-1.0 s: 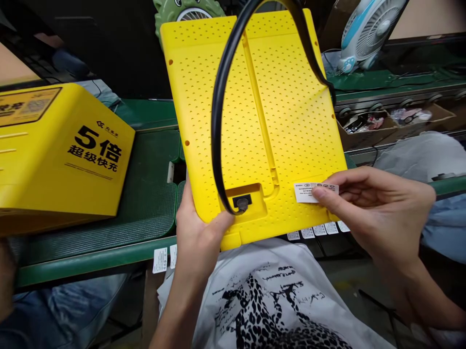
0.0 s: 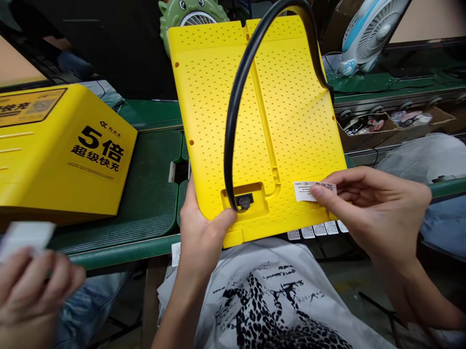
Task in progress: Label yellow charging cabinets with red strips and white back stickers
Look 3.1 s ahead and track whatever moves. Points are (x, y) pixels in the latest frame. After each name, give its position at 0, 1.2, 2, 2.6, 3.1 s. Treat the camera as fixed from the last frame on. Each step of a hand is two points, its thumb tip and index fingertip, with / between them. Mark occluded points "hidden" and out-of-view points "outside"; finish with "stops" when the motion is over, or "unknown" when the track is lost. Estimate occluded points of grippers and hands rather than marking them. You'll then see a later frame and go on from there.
right hand: (313, 189)/(324, 188) (311, 187)/(320, 188) (308, 187)/(318, 188) (323, 187)/(327, 194) (325, 190)/(331, 194)

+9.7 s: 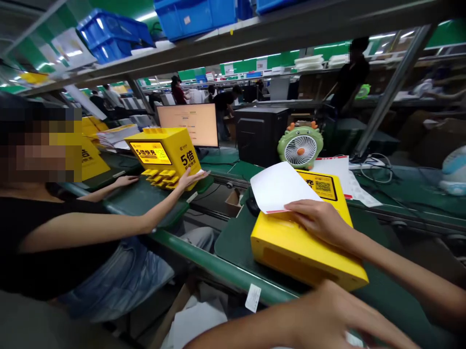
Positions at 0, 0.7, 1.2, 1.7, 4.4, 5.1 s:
white backing sheet: (282, 187) (280, 197) (285, 192) (274, 164) outside hidden
red label strip: (285, 210) (307, 221) (297, 205) hidden (262, 182) (300, 175)
left hand: outside (302, 217)/(283, 197) (302, 211)/(278, 185) (289, 158)/(288, 152) (174, 300)/(169, 310) (271, 176)/(269, 176)
right hand: (293, 213)/(283, 210) (316, 211)/(312, 193) (301, 184)/(296, 171) (289, 147)/(285, 137) (283, 165)/(287, 160) (329, 175)/(334, 170)

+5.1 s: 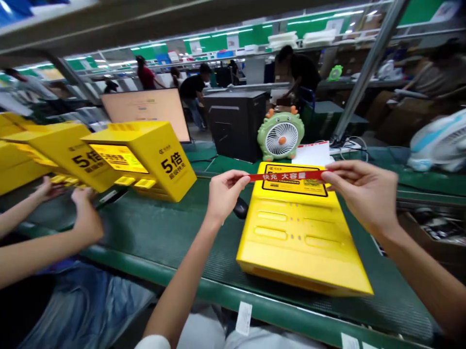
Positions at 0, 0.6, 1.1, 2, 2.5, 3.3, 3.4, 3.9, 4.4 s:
red label strip: (288, 176) (307, 195) (305, 196) (305, 202) stops
left hand: (254, 180)/(251, 179) (276, 193)/(273, 197) (271, 193)/(269, 198) (268, 200)/(269, 202) stops
right hand: (322, 174)/(326, 167) (343, 191)/(345, 189) (339, 192)/(348, 189) (338, 202)/(349, 203) stops

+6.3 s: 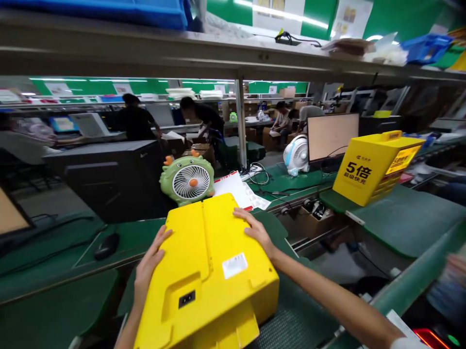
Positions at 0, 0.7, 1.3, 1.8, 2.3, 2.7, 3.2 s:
yellow charging cabinet: (205, 271) (205, 269) (225, 299) (225, 317) stops
black power cable: hidden (271, 194) (257, 222) outside (151, 273) (196, 247) (186, 233)
left hand: (166, 247)/(171, 234) (165, 251)/(170, 240) (168, 275)/(176, 251) (134, 229)/(165, 217) (142, 175)/(153, 178) (145, 299)/(148, 276) (174, 334)/(168, 286)
right hand: (241, 226)/(231, 217) (289, 198)/(291, 193) unknown

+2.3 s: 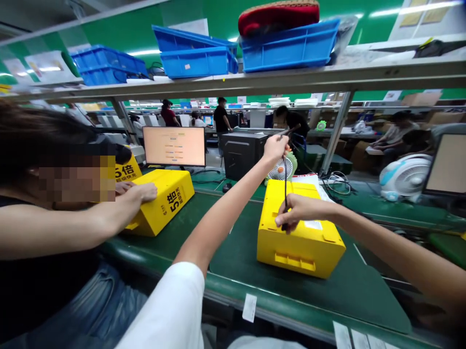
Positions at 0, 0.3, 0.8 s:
black power cable: (285, 179) (294, 189) (285, 183)
left hand: (286, 141)/(290, 144) (267, 198)/(268, 191) (272, 221)/(267, 206)
right hand: (275, 225)/(282, 227) (277, 214)/(282, 214) (271, 221)/(279, 221)

